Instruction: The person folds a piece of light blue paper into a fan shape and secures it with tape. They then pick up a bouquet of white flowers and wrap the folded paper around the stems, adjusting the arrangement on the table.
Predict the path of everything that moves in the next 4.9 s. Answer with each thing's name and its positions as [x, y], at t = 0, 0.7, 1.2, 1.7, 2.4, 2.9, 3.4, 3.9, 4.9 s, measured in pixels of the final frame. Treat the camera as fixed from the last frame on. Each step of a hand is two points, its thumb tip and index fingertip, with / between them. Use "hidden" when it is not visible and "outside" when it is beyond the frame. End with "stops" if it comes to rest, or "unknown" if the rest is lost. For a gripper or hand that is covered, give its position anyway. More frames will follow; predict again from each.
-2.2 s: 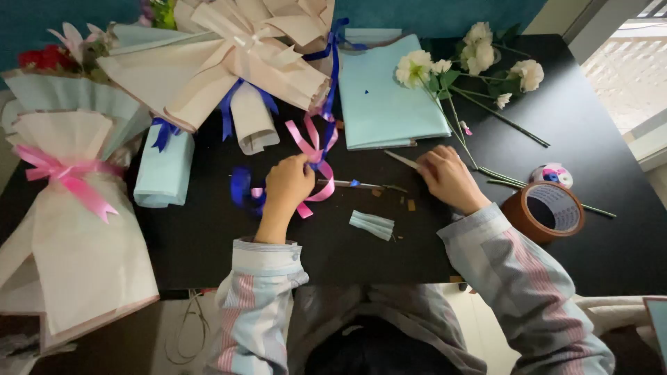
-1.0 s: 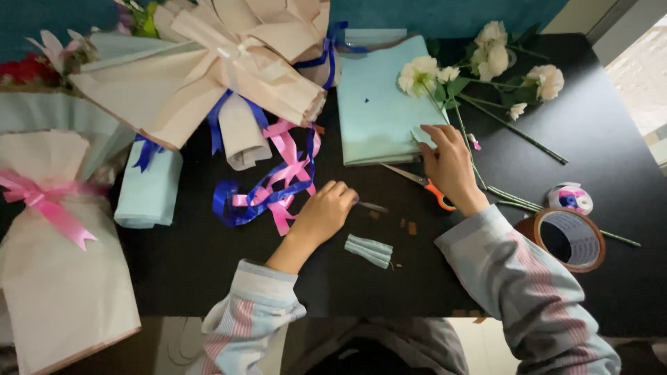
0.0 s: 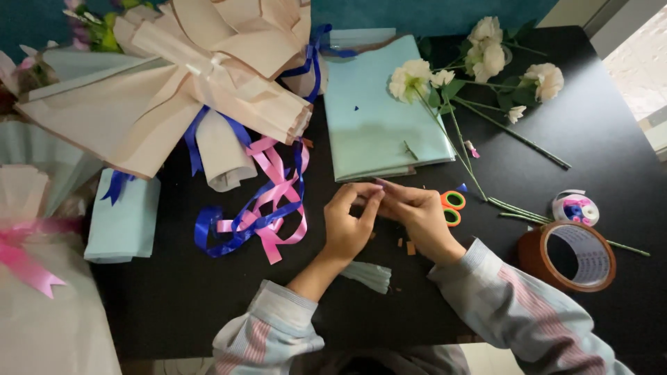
thin strip of tape: [378, 189] [385, 194] [381, 201] [384, 200] [381, 199] [381, 203] stops
left hand: [382, 191]/[380, 187] [385, 203]/[384, 193] [378, 199]/[377, 193] [386, 206]/[385, 193] [379, 201]/[381, 196] [378, 202]/[375, 196] [381, 206]/[380, 199] [377, 207]/[378, 202] [375, 204]/[380, 204]
right hand: [380, 196]/[379, 183] [382, 196]/[382, 187] [376, 198]/[374, 189] [383, 193]/[386, 193] [386, 201]/[387, 200] [383, 208]/[384, 210] [384, 205]/[385, 203] [383, 210]/[375, 205] [384, 214]/[378, 207]

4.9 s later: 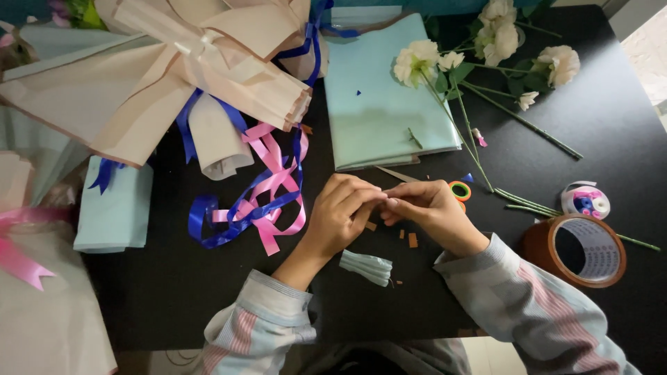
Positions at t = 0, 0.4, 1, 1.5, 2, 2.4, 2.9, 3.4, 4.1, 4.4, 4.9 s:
small pleated light blue paper: [367, 268] [367, 268] [368, 265] [381, 218] [381, 198] [393, 182] [391, 196] [390, 196] [388, 191] [387, 188] [385, 184]
thin strip of tape: [386, 198] [389, 199] [411, 162] [409, 167] [417, 167] stops
left hand: [380, 194]/[385, 194] [386, 201]/[387, 197] [378, 267]/[371, 224] [373, 220]/[375, 213] [388, 198]/[392, 195] [388, 196]/[390, 189] [382, 197]/[382, 191] [382, 195]/[376, 187] [375, 182]/[370, 179] [370, 175]/[369, 179] [370, 175]/[366, 177]
right hand: [389, 204]/[382, 197] [388, 202]/[384, 201] [430, 160]/[421, 154] [427, 162]/[426, 154] [393, 191]/[388, 185] [385, 194]/[390, 185] [385, 194]/[390, 195] [394, 186]/[394, 193] [395, 183]/[392, 189] [398, 179]/[391, 181] [397, 178]/[395, 177]

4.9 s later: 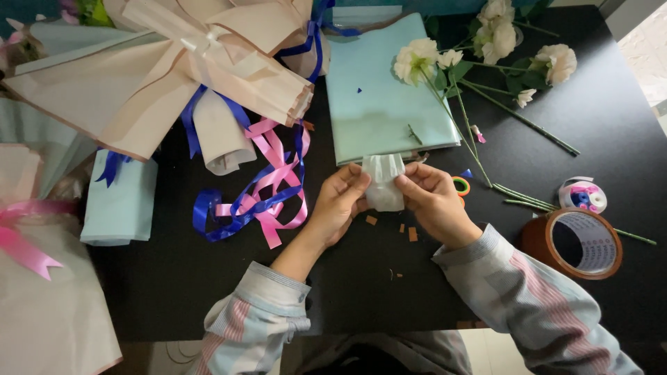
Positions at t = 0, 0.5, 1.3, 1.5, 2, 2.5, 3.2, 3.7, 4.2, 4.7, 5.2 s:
small pleated light blue paper: [384, 182] [386, 189] [387, 196] [386, 194] [354, 168] [365, 180] [354, 179] [368, 186] [389, 188] stops
orange-handled scissors: [456, 186] [456, 186] [456, 186] [456, 186] [456, 186] [411, 171] [435, 172] [421, 168] stops
left hand: [369, 173]/[364, 176] [381, 187]/[376, 176] [380, 187]/[373, 179] [377, 182]/[368, 178] [337, 156]/[334, 149] [354, 169]/[353, 159] [341, 170]/[338, 156] [362, 184]/[357, 166] [387, 194]/[380, 185] [380, 180]/[372, 178] [375, 183]/[380, 166]
right hand: [395, 177]/[393, 176] [389, 188]/[389, 179] [390, 187]/[389, 180] [393, 182]/[393, 182] [395, 202]/[396, 198] [409, 202]/[417, 195] [426, 180]/[423, 164] [408, 176]/[406, 166] [395, 186]/[397, 177] [391, 192]/[389, 185] [402, 189]/[392, 184]

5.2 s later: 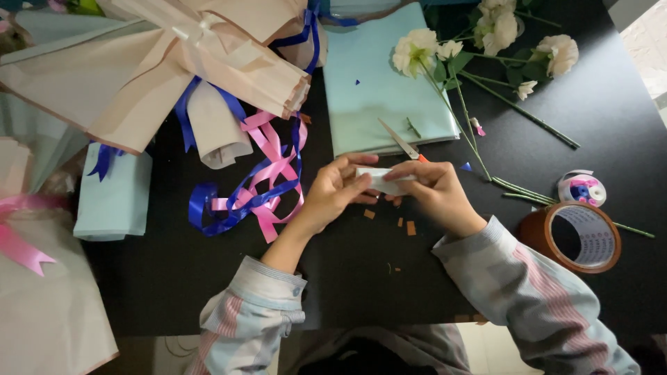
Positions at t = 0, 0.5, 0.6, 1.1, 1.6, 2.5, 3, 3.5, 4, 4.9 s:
small pleated light blue paper: [381, 181] [352, 159] [353, 159] [370, 173] [370, 174] [374, 182] [375, 183] [378, 183] [376, 183] [371, 204]
thin strip of tape: hidden [388, 172] [387, 168] [415, 123] [396, 135] stops
left hand: [371, 178]/[376, 160] [342, 156]/[343, 147] [340, 156]/[342, 147] [361, 167]/[362, 159] [364, 168]/[365, 157] [374, 178]/[374, 171] [372, 178]/[371, 170] [363, 172]/[366, 169] [371, 178]/[372, 165] [358, 196]/[367, 185]
right hand: [398, 184]/[388, 178] [386, 183]/[379, 181] [393, 179]/[383, 180] [422, 122]/[414, 111] [378, 185]/[370, 158] [375, 181]/[372, 174] [376, 190]/[375, 167] [379, 174]/[377, 181] [372, 178]/[375, 180] [379, 192]/[373, 187]

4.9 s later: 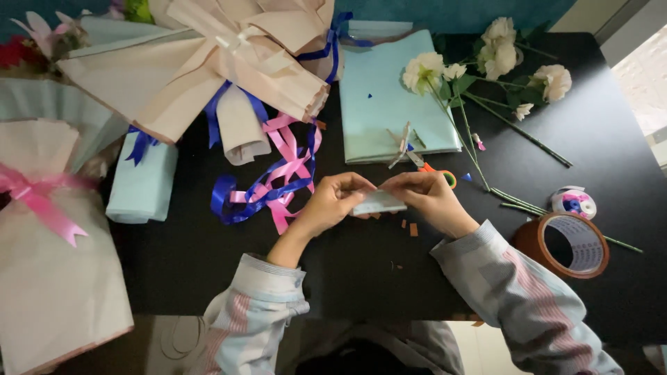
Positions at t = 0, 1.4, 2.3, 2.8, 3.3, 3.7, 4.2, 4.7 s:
small pleated light blue paper: [378, 202] [378, 197] [380, 196] [381, 198] [379, 200] [364, 206] [364, 237] [361, 234]
left hand: [367, 195]/[375, 185] [374, 196]/[373, 188] [374, 187]/[374, 182] [375, 195]/[376, 185] [373, 191]/[373, 184] [353, 212]/[352, 217] [349, 250]/[349, 250] [351, 244]/[348, 243]
right hand: [387, 191]/[381, 187] [381, 190]/[380, 187] [382, 186]/[380, 179] [389, 188]/[392, 185] [386, 186]/[387, 180] [383, 209]/[379, 211] [378, 253]/[377, 250] [378, 244]/[378, 241]

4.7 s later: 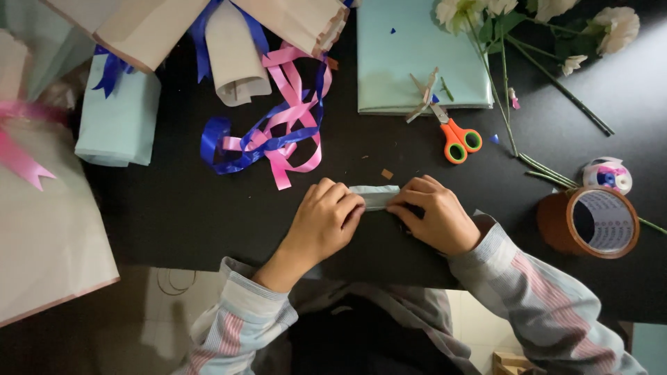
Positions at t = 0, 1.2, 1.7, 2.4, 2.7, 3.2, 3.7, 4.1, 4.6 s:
small pleated light blue paper: [374, 197] [370, 214] [368, 217] [365, 219] [372, 215] [370, 219] [358, 217] stops
orange-handled scissors: [448, 125] [448, 125] [448, 125] [448, 125] [448, 125] [448, 154] [427, 200] [416, 214] [416, 214]
thin strip of tape: [426, 98] [426, 98] [426, 98] [426, 98] [426, 98] [405, 111] [376, 158] [375, 158] [416, 90]
left hand: [363, 208]/[359, 206] [353, 226]/[354, 219] [355, 223]/[362, 214] [362, 231]/[359, 216] [359, 226]/[358, 220] [357, 232]/[354, 223] [350, 233]/[344, 226] stops
right hand: [393, 210]/[393, 206] [385, 218]/[389, 215] [386, 215]/[384, 211] [381, 217]/[383, 210] [407, 169]/[408, 159] [446, 168]/[451, 157] [436, 209]/[417, 187] [395, 164]/[386, 147] [436, 94]/[437, 84]

